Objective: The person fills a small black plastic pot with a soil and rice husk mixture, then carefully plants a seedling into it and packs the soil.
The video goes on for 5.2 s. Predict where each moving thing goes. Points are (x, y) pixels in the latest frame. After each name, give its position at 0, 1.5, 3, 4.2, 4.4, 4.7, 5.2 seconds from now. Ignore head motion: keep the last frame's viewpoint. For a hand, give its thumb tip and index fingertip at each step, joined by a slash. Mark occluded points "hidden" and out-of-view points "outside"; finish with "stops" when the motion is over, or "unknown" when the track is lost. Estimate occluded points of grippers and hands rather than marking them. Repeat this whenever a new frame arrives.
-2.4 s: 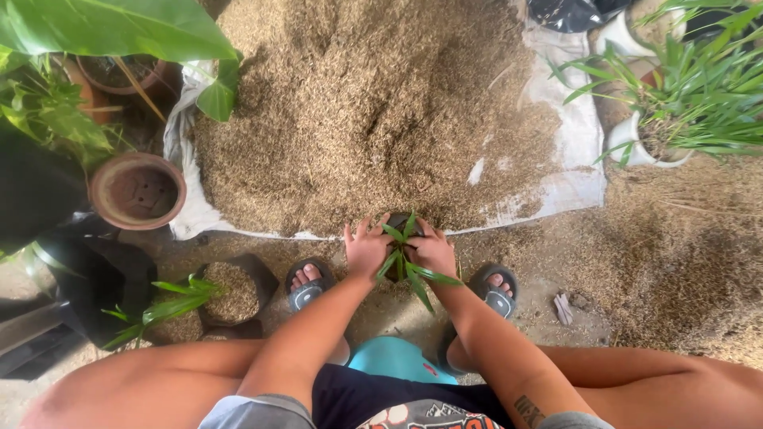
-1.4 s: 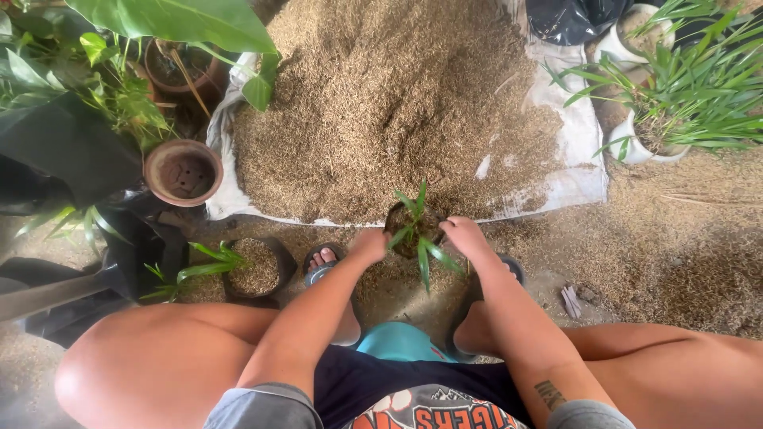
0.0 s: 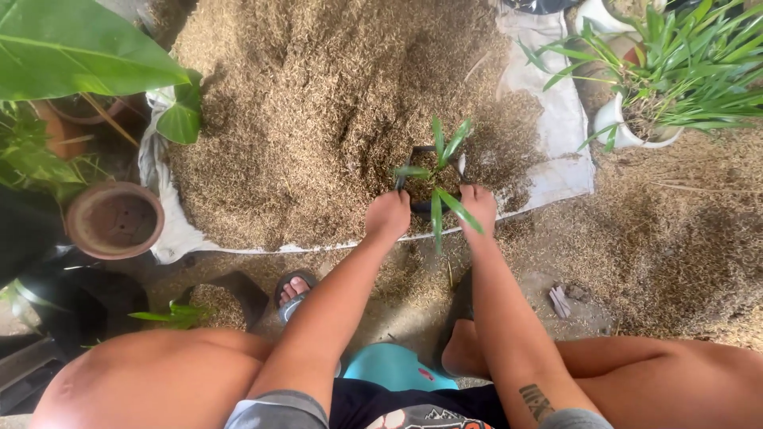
small black plastic pot with seedling: (434, 185) (422, 205) (407, 229) (415, 232) stops
left hand: (406, 197)/(405, 213) (391, 206)/(375, 192) (402, 241)/(398, 235) (410, 233)/(399, 228) (408, 231)/(402, 212) (407, 229)/(406, 225) (408, 238)/(409, 238)
right hand: (463, 191)/(456, 202) (439, 217)/(443, 226) (412, 237)/(415, 221) (421, 225)/(422, 220) (413, 240)/(419, 216) (404, 234)/(420, 200) (414, 235)/(417, 210)

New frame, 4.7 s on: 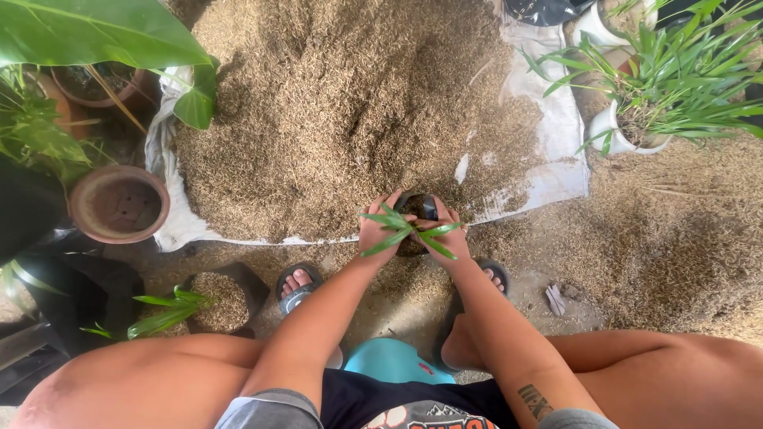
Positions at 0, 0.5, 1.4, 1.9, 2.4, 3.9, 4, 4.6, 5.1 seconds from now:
left hand: (410, 224)/(409, 220) (414, 230)/(413, 230) (396, 219)/(394, 223) (411, 227)/(405, 220) (385, 229)/(381, 231) (391, 245)/(381, 249) (382, 248)/(373, 255) (337, 284)/(332, 303) (353, 262)/(341, 281)
right hand: (408, 227)/(424, 195) (417, 230)/(421, 205) (411, 228)/(412, 221) (409, 229)/(411, 215) (435, 221)/(437, 212) (469, 210)/(459, 218) (497, 191)/(475, 206) (397, 123)/(403, 86) (383, 129)/(379, 98)

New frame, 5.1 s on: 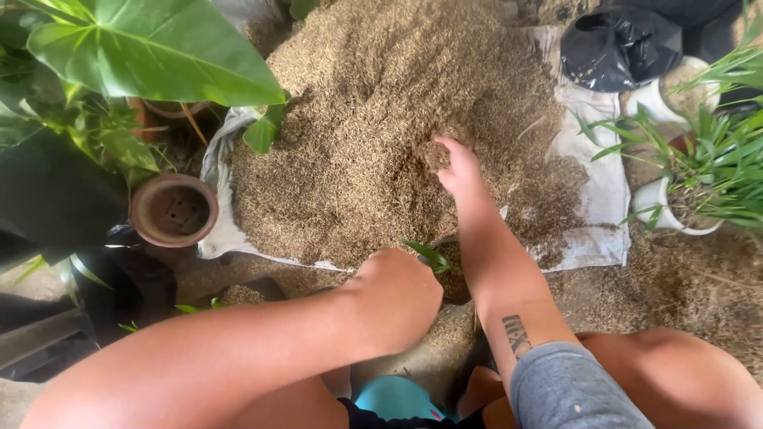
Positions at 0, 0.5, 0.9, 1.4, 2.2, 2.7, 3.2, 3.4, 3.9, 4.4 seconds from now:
left hand: (404, 306)/(389, 321) (401, 337)/(373, 338) (409, 333)/(396, 323) (428, 289)/(415, 283) (442, 302)/(428, 280) (433, 291)/(419, 271) (443, 297)/(444, 297) (442, 298)/(439, 294) (441, 293)/(434, 286) (438, 298)/(418, 280)
right hand: (436, 171)/(436, 140) (566, 182)/(563, 184) (508, 274)/(513, 265) (443, 288)/(442, 285) (450, 278)/(448, 280) (455, 290)/(475, 289) (454, 292)/(477, 289) (463, 289)/(479, 276) (470, 269)/(473, 253) (462, 251)/(468, 244)

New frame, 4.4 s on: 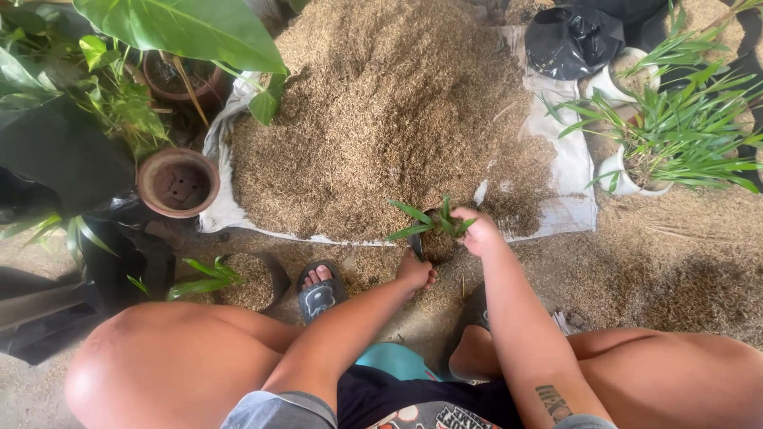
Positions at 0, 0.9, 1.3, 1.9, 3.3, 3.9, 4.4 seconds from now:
left hand: (428, 264)/(408, 253) (422, 235)/(414, 239) (431, 230)/(420, 236) (422, 237)/(417, 252) (408, 236)/(406, 234) (420, 223)/(424, 221) (423, 224)/(424, 226)
right hand: (447, 216)/(452, 212) (465, 229)/(466, 242) (456, 234)/(465, 248) (485, 227)/(487, 242) (443, 244)/(443, 259) (452, 154)/(461, 162) (421, 150)/(449, 150)

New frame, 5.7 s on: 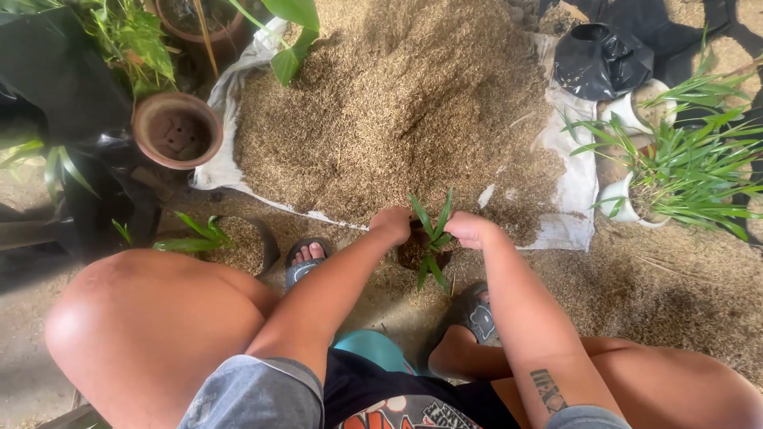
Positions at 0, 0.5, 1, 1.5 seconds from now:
left hand: (402, 232)/(406, 226) (401, 230)/(399, 234) (406, 222)/(409, 229) (403, 250)/(392, 220)
right hand: (427, 232)/(432, 220) (417, 242)/(416, 231) (431, 232)/(432, 224) (456, 241)/(456, 231)

